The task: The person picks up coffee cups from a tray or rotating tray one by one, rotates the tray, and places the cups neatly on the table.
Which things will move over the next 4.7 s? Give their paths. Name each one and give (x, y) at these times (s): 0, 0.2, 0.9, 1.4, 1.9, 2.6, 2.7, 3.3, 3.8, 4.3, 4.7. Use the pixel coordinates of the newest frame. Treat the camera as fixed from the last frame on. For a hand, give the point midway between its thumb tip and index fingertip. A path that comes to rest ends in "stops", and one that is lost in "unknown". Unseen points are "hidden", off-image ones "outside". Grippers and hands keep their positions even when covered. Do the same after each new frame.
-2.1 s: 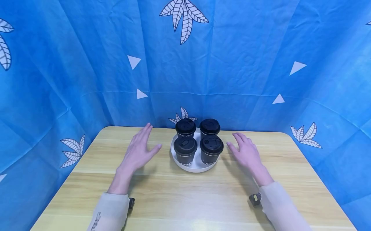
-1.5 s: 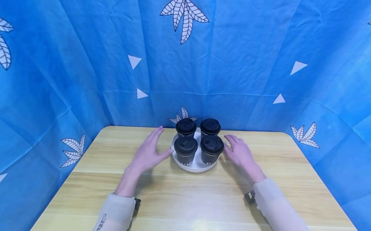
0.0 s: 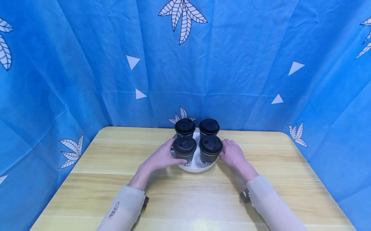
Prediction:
dark paper coffee cup with black lid: (185, 150) (185, 150) (184, 150) (183, 149) (182, 147) (178, 143) (177, 142) (170, 139) (163, 137) (153, 134) (146, 131)
left hand: (181, 151) (183, 151) (183, 151) (182, 150) (180, 148) (176, 145) (175, 144) (168, 140) (161, 137) (150, 134) (142, 132)

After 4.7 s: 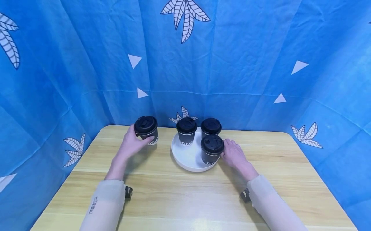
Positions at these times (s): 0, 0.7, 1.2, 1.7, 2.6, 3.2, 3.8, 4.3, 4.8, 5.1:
dark paper coffee cup with black lid: (147, 130) (133, 128) (125, 129) (121, 130) stops
left hand: (144, 131) (128, 129) (120, 129) (116, 131) (114, 129) (117, 121) (142, 123) (161, 131) (169, 138) (170, 142)

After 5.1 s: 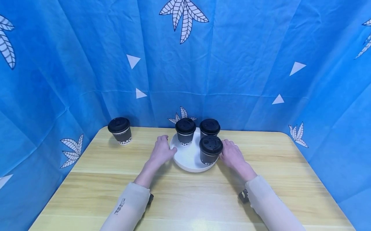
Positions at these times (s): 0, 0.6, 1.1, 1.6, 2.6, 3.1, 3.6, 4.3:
dark paper coffee cup with black lid: (210, 150) (210, 150) (209, 151) (208, 151) (205, 152) (204, 153) (203, 153) (200, 154)

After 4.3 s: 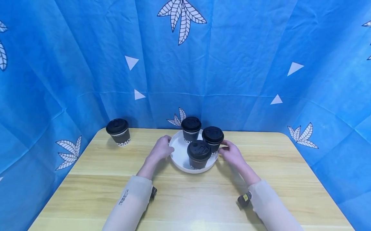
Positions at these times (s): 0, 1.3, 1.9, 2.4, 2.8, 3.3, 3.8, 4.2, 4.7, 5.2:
dark paper coffee cup with black lid: (199, 155) (195, 155) (193, 155) (192, 155) (191, 155) (189, 155) (188, 154) (187, 154) stops

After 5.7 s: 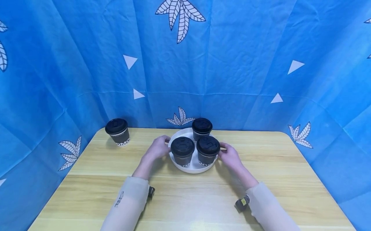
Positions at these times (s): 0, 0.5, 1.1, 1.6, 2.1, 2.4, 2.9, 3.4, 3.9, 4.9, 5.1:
left hand: (168, 144) (166, 144) (166, 147) (166, 144) (166, 144) (166, 144) (163, 141) (168, 144) (173, 146) (176, 149) (176, 148)

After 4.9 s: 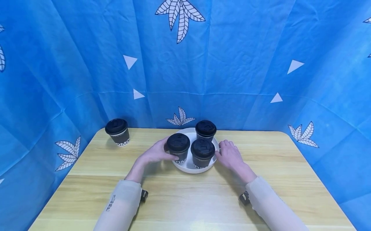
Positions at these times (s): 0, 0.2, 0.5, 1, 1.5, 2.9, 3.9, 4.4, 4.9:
dark paper coffee cup with black lid: (179, 148) (178, 148) (178, 146) (176, 143) (172, 140) (154, 131) (143, 130) (140, 132) (139, 132)
left hand: (176, 149) (176, 149) (175, 148) (174, 143) (170, 140) (150, 131) (140, 132) stops

